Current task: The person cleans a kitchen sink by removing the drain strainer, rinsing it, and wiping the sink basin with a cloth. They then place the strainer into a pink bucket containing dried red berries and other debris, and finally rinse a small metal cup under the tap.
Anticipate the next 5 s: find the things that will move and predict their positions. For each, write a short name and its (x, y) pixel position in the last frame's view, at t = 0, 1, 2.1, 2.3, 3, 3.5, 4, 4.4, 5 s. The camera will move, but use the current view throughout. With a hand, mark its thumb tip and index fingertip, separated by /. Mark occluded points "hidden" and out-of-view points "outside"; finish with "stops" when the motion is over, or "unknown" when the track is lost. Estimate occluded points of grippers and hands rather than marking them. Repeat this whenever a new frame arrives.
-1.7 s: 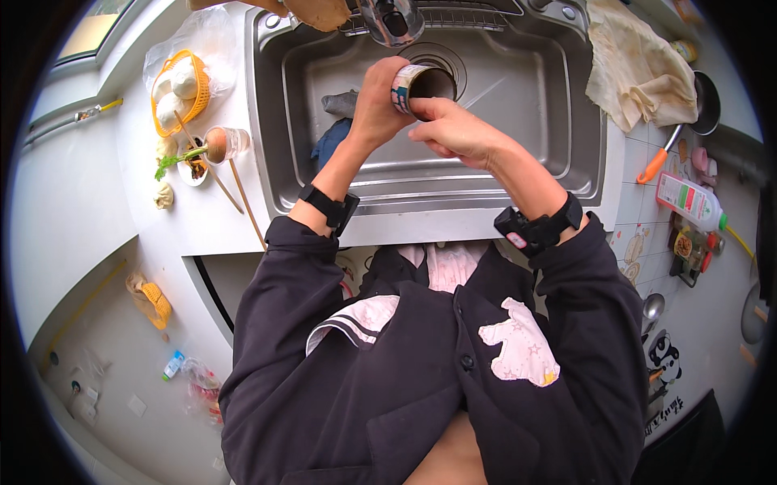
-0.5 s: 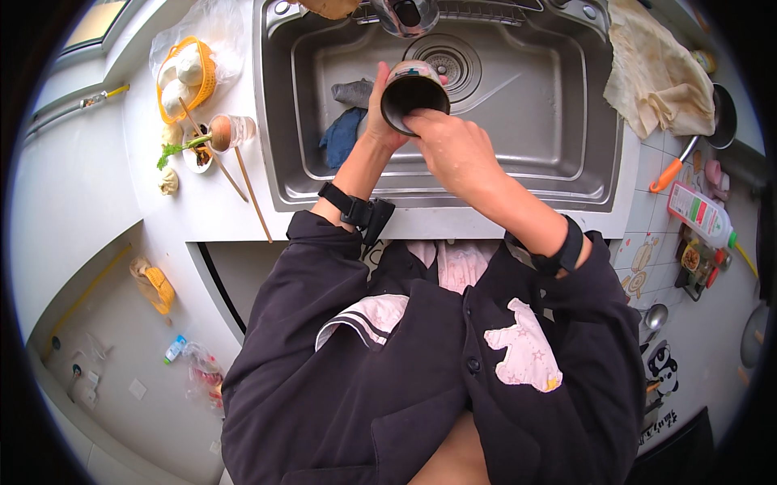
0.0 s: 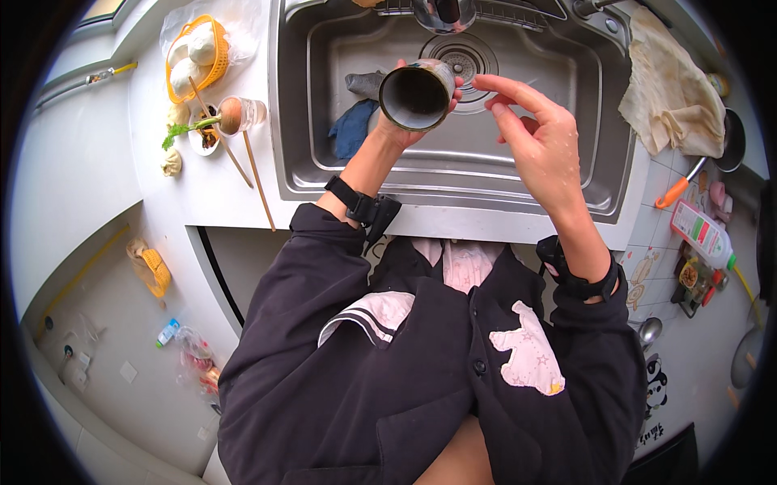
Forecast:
open tin can with printed label: (418, 95) (451, 94) (430, 87) (431, 82) (458, 78) (448, 96) (469, 81) (478, 89) (479, 81)
left hand: (391, 58)/(443, 66) (413, 61)/(429, 70) (407, 61)/(440, 64) (409, 62)/(442, 65) (416, 60)/(423, 63) (434, 81)/(435, 69) (438, 66)/(443, 52) (458, 57)/(453, 52) (453, 61)/(454, 50)
right hand: (497, 109)/(476, 77) (454, 135)/(443, 113) (504, 87)/(487, 67) (477, 110)/(484, 65) (434, 112)/(456, 59) (446, 134)/(444, 78) (496, 86)/(475, 69) (523, 81)/(468, 82) (520, 73)/(480, 78)

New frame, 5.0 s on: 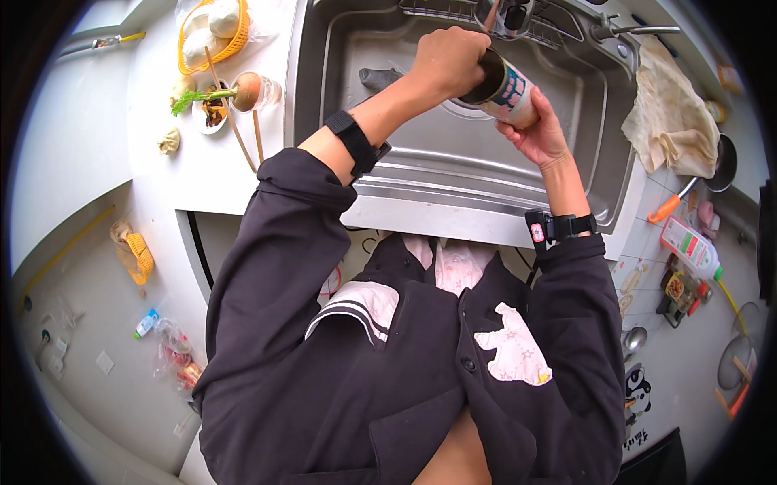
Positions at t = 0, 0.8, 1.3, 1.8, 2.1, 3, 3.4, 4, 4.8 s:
open tin can with printed label: (500, 89) (498, 92) (496, 86) (501, 81) (492, 85) (485, 77) (495, 76) (469, 53) (464, 51)
left hand: (478, 66)/(479, 56) (481, 72)/(473, 65) (481, 61)/(481, 49) (475, 69)/(477, 58) (485, 59)/(487, 71) (450, 119)/(449, 91) (484, 98)/(471, 40) (497, 93)/(447, 46) (491, 83)/(435, 42)
right hand: (540, 86)/(501, 86) (529, 79)/(496, 83) (530, 85)/(513, 74) (525, 86)/(501, 69) (508, 94)/(503, 67) (485, 116)/(484, 61) (514, 96)/(491, 67) (499, 73)/(519, 75) (488, 57)/(491, 62)

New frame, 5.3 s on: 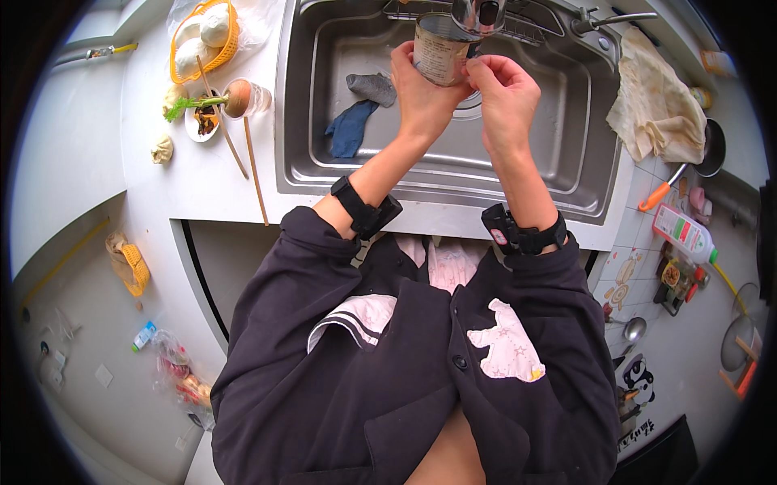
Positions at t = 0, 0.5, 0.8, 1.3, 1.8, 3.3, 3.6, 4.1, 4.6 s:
open tin can with printed label: (443, 51) (438, 49) (439, 49) (439, 48) (473, 76) (440, 68) (461, 72) (477, 72) (460, 73)
left hand: (476, 80)/(418, 44) (458, 77)/(408, 38) (463, 79)/(410, 41) (470, 84)/(418, 42) (460, 102)/(459, 50) (454, 97)/(442, 50) (473, 106)/(463, 54) (491, 109)/(478, 54) (484, 108)/(457, 51)
right hand: (468, 59)/(469, 59) (464, 52)/(467, 54) (468, 55)/(468, 53) (472, 66)/(483, 50) (456, 107)/(480, 48) (473, 105)/(486, 78) (512, 97)/(512, 97) (521, 90)/(516, 106) (617, 30)/(615, 20)

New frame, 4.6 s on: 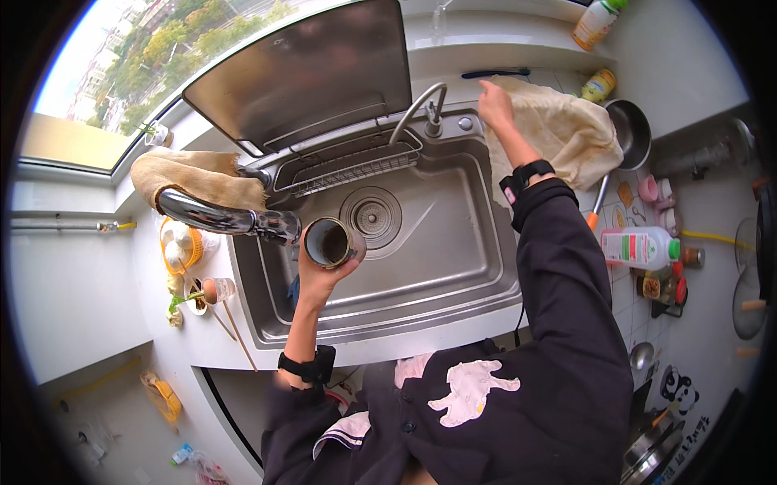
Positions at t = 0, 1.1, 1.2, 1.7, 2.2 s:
open tin can with printed label: (333, 244) (335, 232) (338, 233) (343, 247) (350, 248)
blue toothbrush: (495, 73) (508, 152) (453, 214) hidden hidden
right hand: (482, 91)/(480, 81) (529, 175)/(526, 160) (496, 246)/(490, 219) (365, 267)/(359, 260) (367, 277)/(366, 275)

